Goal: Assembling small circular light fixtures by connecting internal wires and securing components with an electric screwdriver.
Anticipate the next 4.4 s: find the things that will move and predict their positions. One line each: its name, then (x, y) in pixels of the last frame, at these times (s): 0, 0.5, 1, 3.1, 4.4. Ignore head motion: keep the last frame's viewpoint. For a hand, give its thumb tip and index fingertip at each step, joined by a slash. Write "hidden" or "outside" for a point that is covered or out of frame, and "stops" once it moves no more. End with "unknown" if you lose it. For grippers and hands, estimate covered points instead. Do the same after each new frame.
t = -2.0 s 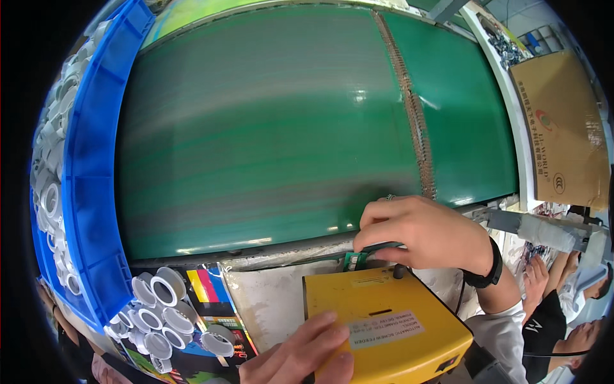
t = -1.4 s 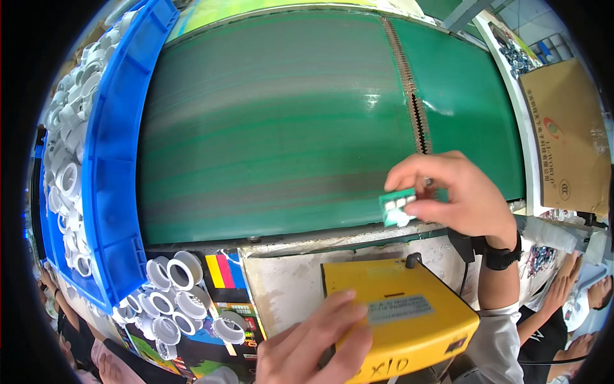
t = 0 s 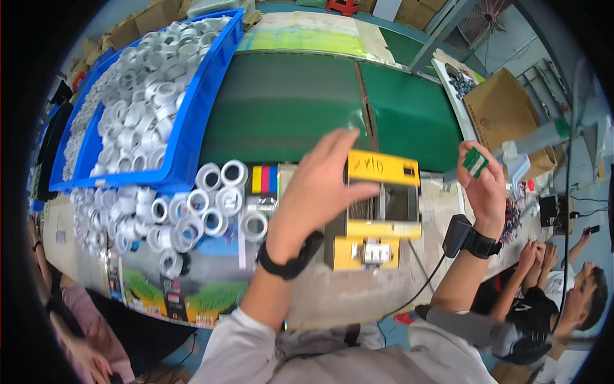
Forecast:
left hand: (368, 188)/(356, 133) (269, 274)/(272, 270) (268, 274)/(260, 263) (232, 267)/(222, 258) (101, 266)/(106, 259)
right hand: (485, 173)/(466, 141) (509, 273)/(520, 248) unknown

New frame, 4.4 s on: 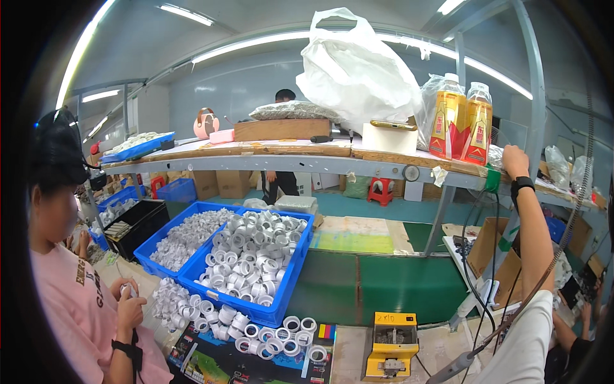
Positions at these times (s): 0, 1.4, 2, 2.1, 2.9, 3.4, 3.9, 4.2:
left hand: (225, 329)/(230, 328) (272, 381)/(274, 379) outside stops

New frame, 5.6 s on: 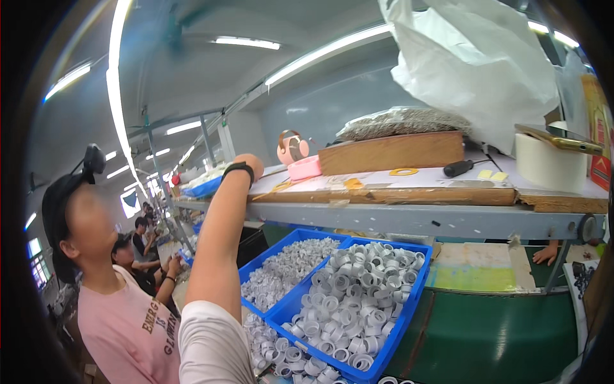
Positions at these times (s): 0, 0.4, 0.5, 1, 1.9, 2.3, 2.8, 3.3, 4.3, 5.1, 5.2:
thin pale blue tape ring: hidden hidden (263, 123) (431, 383) (521, 363) outside outside outside hidden outside outside
left hand: (253, 176)/(259, 172) (258, 149)/(264, 146) (257, 134)/(264, 128) outside outside outside outside outside outside outside outside

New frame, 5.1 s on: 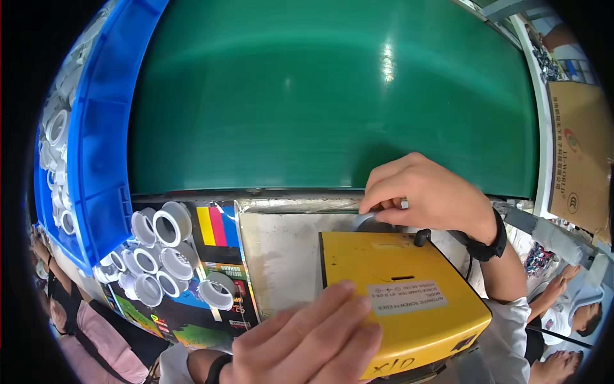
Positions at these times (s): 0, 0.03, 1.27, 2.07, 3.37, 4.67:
yellow automatic screw feeder: (401, 302) (401, 300) (378, 331) stops
grey electric screwdriver: (470, 370) (470, 370) (470, 370) (470, 370) (469, 364) outside
left hand: (346, 337)/(358, 334) (351, 336)/(359, 324) (256, 355)/(224, 346) (242, 334)/(232, 332) (236, 308)/(229, 309) (247, 329)/(244, 323)

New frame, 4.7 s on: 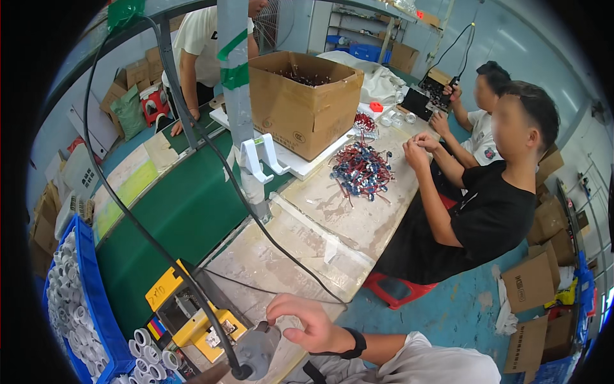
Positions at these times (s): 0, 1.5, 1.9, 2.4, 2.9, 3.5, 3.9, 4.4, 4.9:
right hand: (280, 331)/(270, 316) (276, 331)/(263, 309) (283, 321)/(271, 305) (320, 283)/(315, 261) (314, 296)/(299, 265) (345, 264)/(335, 278) (361, 276)/(369, 295) unknown

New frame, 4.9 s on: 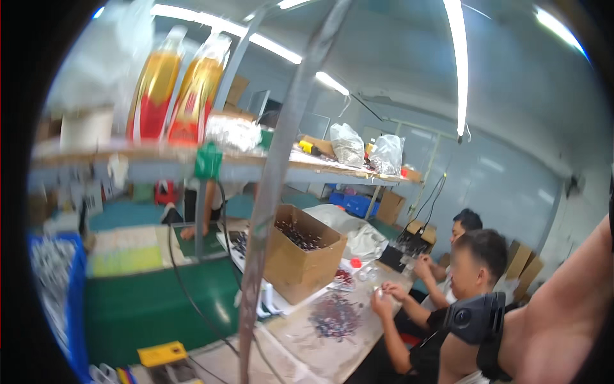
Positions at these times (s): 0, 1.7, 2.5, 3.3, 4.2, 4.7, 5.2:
right hand: (504, 248)/(486, 185) (327, 316)/(325, 309) unknown

